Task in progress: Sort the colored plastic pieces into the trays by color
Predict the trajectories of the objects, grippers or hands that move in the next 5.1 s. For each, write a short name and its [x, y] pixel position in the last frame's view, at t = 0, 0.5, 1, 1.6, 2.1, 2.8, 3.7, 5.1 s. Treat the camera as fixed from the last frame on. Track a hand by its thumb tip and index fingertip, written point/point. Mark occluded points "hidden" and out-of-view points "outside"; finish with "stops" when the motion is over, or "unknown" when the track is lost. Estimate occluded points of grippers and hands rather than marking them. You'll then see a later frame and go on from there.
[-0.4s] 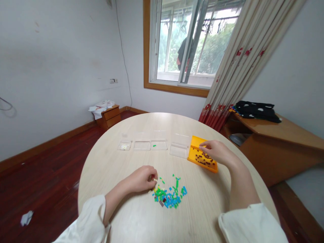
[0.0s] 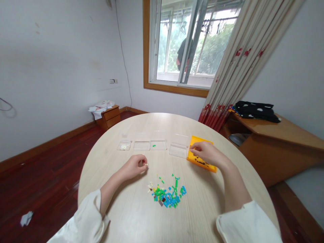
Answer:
small white plastic piece: [147, 165] [122, 146] hidden hidden hidden hidden hidden hidden
small dark brown brick: [164, 200] [164, 200] [164, 202] [162, 204] [184, 162] hidden hidden hidden
small white plastic piece: hidden hidden hidden hidden [151, 184] [151, 184] [153, 184] [121, 143]
left hand: [145, 166]/[146, 167] [127, 145]/[127, 146] [123, 144]/[124, 145] [124, 144]/[125, 144] [146, 163]/[142, 166] [150, 180]/[147, 181] [153, 185]/[155, 187] [120, 142]/[121, 142]
right hand: [191, 151]/[189, 153] [168, 190]/[166, 194] [167, 199]/[164, 203] [166, 202]/[161, 208] [187, 164]/[187, 166] [216, 153]/[223, 147] [211, 154]/[214, 150] [173, 175]/[170, 175]

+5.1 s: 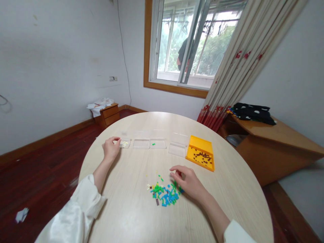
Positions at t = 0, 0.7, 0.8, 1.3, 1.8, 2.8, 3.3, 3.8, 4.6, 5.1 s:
left hand: [120, 139]/[120, 139] [122, 141]/[121, 140] [122, 141]/[122, 140] [128, 143]/[128, 143] [130, 144]/[130, 144] [138, 148]/[139, 149] [142, 152]/[142, 153] [147, 162]/[146, 164] [149, 193]/[151, 189] [148, 194]/[150, 186]
right hand: [172, 173]/[169, 172] [171, 181]/[167, 181] [171, 185]/[167, 186] [172, 192]/[166, 194] [170, 193]/[167, 195] [180, 165]/[179, 168] [212, 153]/[210, 152] [202, 155]/[201, 153] [161, 212]/[156, 205] [159, 208]/[156, 204]

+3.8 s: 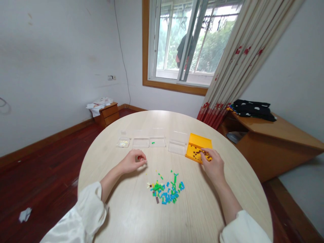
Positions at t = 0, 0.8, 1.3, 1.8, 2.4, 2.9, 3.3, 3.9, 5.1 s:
flat brown rectangular piece: [157, 200] [157, 200] [158, 200] [157, 200] [179, 160] hidden hidden hidden hidden
small white plastic piece: [148, 184] [148, 184] [148, 184] [148, 184] [149, 176] [149, 179] [145, 165] [123, 142] hidden
left hand: [146, 161]/[145, 163] [149, 191]/[151, 187] [148, 192]/[150, 185] [146, 185]/[149, 187] [147, 175]/[146, 178] [150, 179]/[143, 182] [146, 164]/[141, 168] [122, 139]/[121, 136] [147, 190]/[152, 187]
right hand: [202, 153]/[200, 151] [161, 209]/[156, 203] [159, 205]/[156, 202] [158, 204]/[156, 201] [181, 162]/[178, 162] [218, 149]/[221, 142] [215, 149]/[217, 142] [194, 154]/[192, 150] [164, 185]/[160, 187]

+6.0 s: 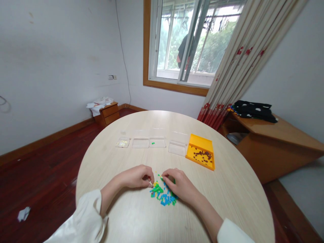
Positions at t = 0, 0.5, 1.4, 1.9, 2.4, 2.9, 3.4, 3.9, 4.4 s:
small white plastic piece: [151, 184] [151, 179] [125, 142] hidden hidden hidden hidden hidden hidden
tiny pale plastic piece: [161, 177] [163, 176] [163, 177] [163, 176] [165, 171] [162, 172] [142, 150] [142, 149] hidden
left hand: [151, 187]/[153, 187] [150, 179]/[152, 181] [125, 141]/[125, 142] [124, 140]/[120, 134] [159, 170]/[162, 168] [160, 170]/[161, 171] [142, 149]/[142, 150] [142, 150]/[142, 150] [139, 147]/[139, 150]
right hand: [165, 178]/[161, 179] [166, 176]/[162, 176] [165, 177]/[163, 179] [165, 175]/[164, 177] [168, 171]/[164, 173] [164, 173]/[162, 174] [157, 196]/[155, 196] [156, 201]/[154, 199] [156, 195]/[153, 195]

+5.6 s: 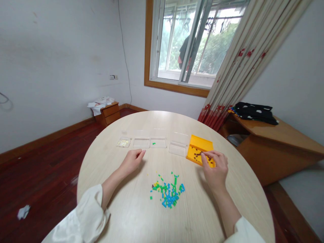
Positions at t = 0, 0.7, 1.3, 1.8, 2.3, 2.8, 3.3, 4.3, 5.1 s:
small dark brown brick: [153, 186] [153, 186] [153, 186] [153, 186] [154, 187] [155, 188] [171, 166] [211, 156] hidden
left hand: [145, 151]/[138, 159] [147, 152]/[138, 159] [122, 138]/[122, 138] [125, 139]/[118, 130] [126, 138]/[114, 127] [125, 139]/[116, 129] [126, 140]/[117, 131] [130, 142]/[127, 136] [131, 142]/[128, 134]
right hand: [202, 154]/[203, 155] [210, 152]/[213, 148] [156, 182]/[153, 183] [153, 189]/[152, 189] [155, 188]/[153, 190] [159, 187]/[155, 190] [174, 168]/[171, 170] [214, 155]/[212, 153] [180, 172]/[177, 170]

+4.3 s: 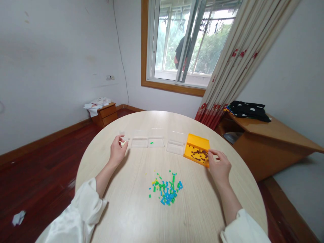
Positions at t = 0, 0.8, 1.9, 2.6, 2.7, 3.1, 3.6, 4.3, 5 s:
tiny green plastic piece: hidden hidden [175, 167] [165, 167] [165, 167] [156, 157] [150, 144] hidden hidden
left hand: [127, 142]/[125, 137] [129, 142]/[126, 134] [138, 148]/[138, 150] [164, 169]/[165, 169] [164, 168]/[165, 170] [154, 158]/[156, 159] [148, 145]/[151, 145] [157, 149]/[158, 145] [171, 163]/[172, 162]
right hand: [210, 152]/[208, 151] [178, 170]/[175, 168] [177, 166]/[176, 168] [168, 169]/[166, 171] [168, 169]/[167, 171] [173, 165]/[170, 164] [171, 171]/[169, 173] [172, 163]/[171, 164] [171, 160]/[173, 156]

